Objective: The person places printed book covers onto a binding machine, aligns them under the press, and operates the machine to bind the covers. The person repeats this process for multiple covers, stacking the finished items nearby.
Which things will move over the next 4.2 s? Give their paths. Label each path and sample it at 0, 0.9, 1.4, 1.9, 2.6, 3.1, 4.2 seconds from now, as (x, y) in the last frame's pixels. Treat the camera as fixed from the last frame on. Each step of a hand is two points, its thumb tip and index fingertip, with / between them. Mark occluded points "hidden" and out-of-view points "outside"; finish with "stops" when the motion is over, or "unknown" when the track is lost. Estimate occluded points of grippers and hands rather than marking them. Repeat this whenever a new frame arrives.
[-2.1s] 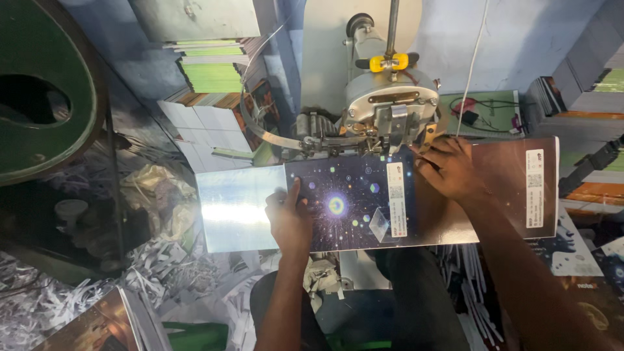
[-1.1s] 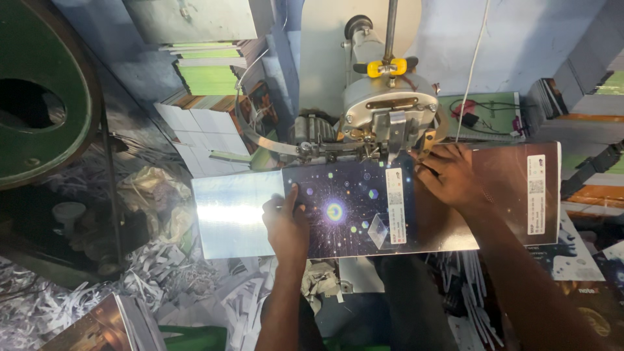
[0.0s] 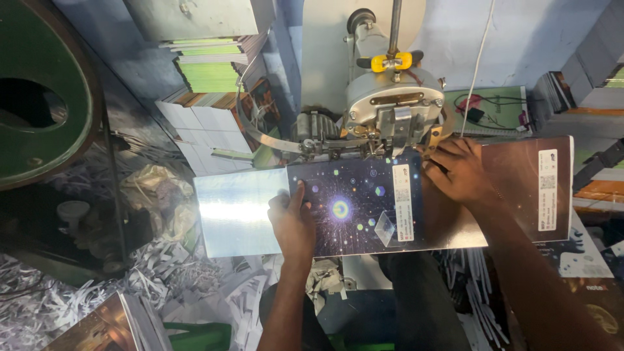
blue and brown printed booklet: (425, 197) (458, 199) (466, 199) (479, 198) (508, 193) stops
left hand: (303, 206)/(301, 183) (339, 205)/(333, 182) (346, 205)/(341, 180) (358, 204)/(354, 180) (372, 216)/(372, 186) stops
right hand: (427, 169)/(421, 151) (413, 176)/(412, 153) (418, 176)/(419, 154) (403, 181)/(405, 155) (429, 177)/(429, 156) (432, 178)/(431, 151) (510, 185)/(493, 140)

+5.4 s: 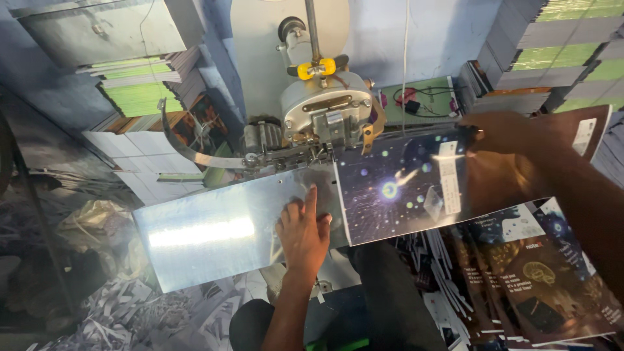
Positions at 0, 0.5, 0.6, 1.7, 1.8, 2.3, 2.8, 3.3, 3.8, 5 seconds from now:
blue and brown printed booklet: (470, 174) (563, 212) (581, 217) (508, 252) stops
left hand: (328, 220)/(312, 189) (333, 221)/(315, 190) (333, 221)/(315, 191) (331, 224)/(316, 190) (331, 224)/(315, 190) (277, 217)/(271, 204) (251, 238)/(236, 216) (229, 263)/(210, 246) outside/(124, 346) outside
right hand: (467, 152)/(461, 135) (579, 183)/(581, 174) (584, 187)/(588, 178) (503, 209)/(510, 194) (486, 204)/(492, 188) (357, 213)/(353, 197) (252, 222)/(243, 194) (236, 218)/(228, 183) stops

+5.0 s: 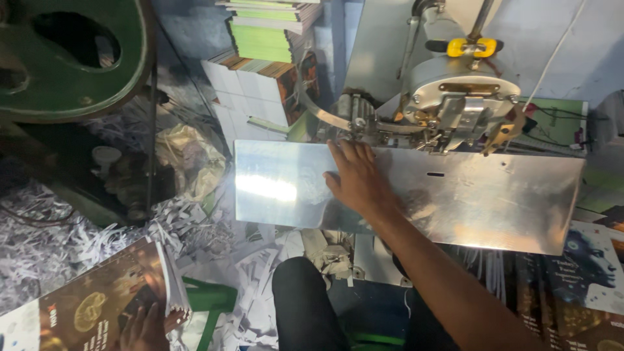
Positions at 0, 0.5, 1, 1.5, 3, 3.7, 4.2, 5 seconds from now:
blue and brown printed booklet: (59, 322) (45, 349) outside (88, 339) (86, 331) (137, 277) (155, 274) (138, 292)
left hand: (160, 305)/(156, 296) (169, 323)/(169, 307) (218, 323)/(213, 307) (188, 300)/(188, 284) (138, 263)/(121, 249) (4, 334)/(2, 306) outside outside
right hand: (326, 176)/(332, 140) (260, 253)/(263, 225) (222, 294)/(224, 295) (236, 291)/(235, 275) (247, 300)/(247, 307) (304, 267)/(301, 278) (342, 239)/(340, 245) (360, 238)/(355, 245)

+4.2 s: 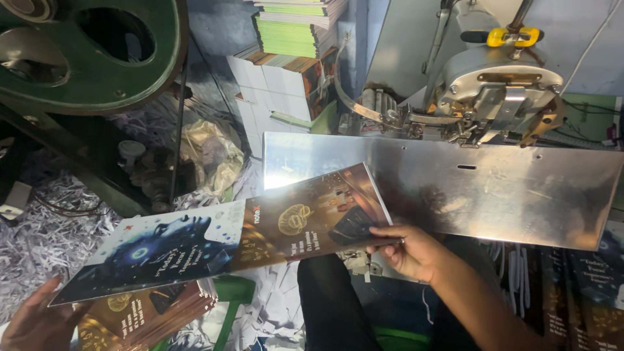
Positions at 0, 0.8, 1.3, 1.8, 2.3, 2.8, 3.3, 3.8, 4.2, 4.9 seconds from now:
blue and brown printed booklet: (239, 237) (216, 257) (197, 208) (198, 159) (246, 168) (284, 171) (325, 176) (347, 177) (351, 178) (379, 179)
left hand: (42, 321)/(56, 287) (24, 290)/(15, 280) (5, 235)/outside (47, 140)/(41, 130) (115, 124)/(111, 114) (183, 132)/(183, 125) (221, 135)/(221, 125) (238, 135)/(237, 123) (242, 135)/(242, 125) (265, 137)/(265, 125)
right hand: (376, 229)/(374, 235) (396, 227)/(389, 234) (363, 226)/(346, 215) (360, 176)/(353, 172) (378, 154)/(374, 156) (413, 150)/(423, 166) (455, 151)/(466, 167) (483, 157)/(495, 136) (488, 164)/(494, 140) (521, 163)/(528, 144)

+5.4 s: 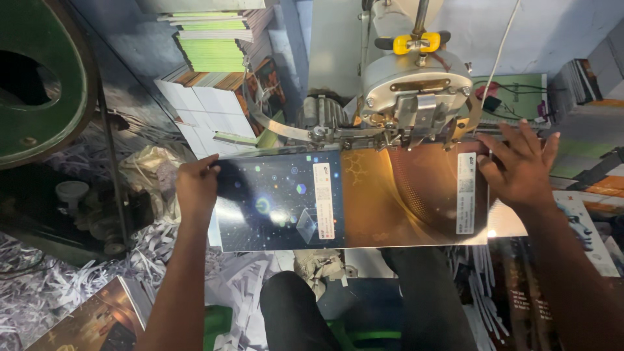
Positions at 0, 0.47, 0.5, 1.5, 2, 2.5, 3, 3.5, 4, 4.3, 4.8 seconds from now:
blue and brown printed booklet: (343, 198) (348, 200) (349, 200) (385, 197) (402, 195) (421, 195) (427, 197) (464, 195) (478, 195) (488, 194) (515, 190)
left hand: (219, 170)/(215, 155) (221, 170)/(217, 155) (222, 169)/(218, 155) (254, 166)/(249, 151) (266, 175)/(262, 164) (280, 174)/(286, 167) (288, 177)/(294, 167) (321, 184)/(326, 164) (331, 180)/(338, 163) (341, 178)/(348, 162) (362, 186)/(372, 168)
right hand: (483, 164)/(482, 139) (487, 164)/(488, 141) (487, 164)/(488, 141) (530, 160)/(534, 137) (464, 155)/(471, 142) (432, 165)/(431, 139) (427, 165)/(434, 135) (436, 170)/(438, 152) (446, 165)/(453, 144) (433, 159)/(440, 138) (434, 163)/(431, 139)

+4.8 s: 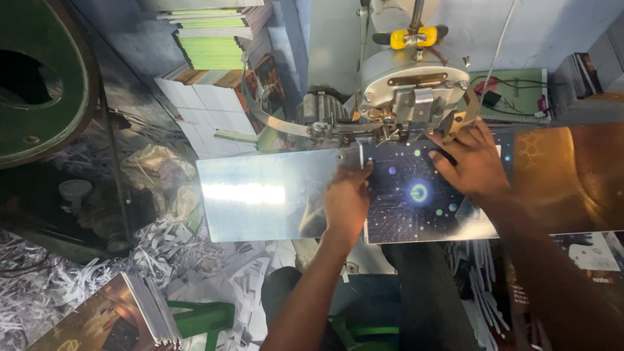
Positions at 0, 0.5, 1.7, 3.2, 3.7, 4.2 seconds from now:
blue and brown printed booklet: (514, 185) (532, 184) (572, 195) (599, 262) outside outside
left hand: (362, 184)/(372, 165) (377, 183)/(389, 167) (384, 192)/(391, 179) (387, 205)/(392, 183) (384, 197)/(388, 181) (314, 195)/(318, 188)
right hand: (434, 160)/(431, 136) (450, 158)/(451, 140) (581, 170)/(577, 138) (521, 259)/(520, 247) (545, 221)/(551, 203) (418, 198)/(414, 180)

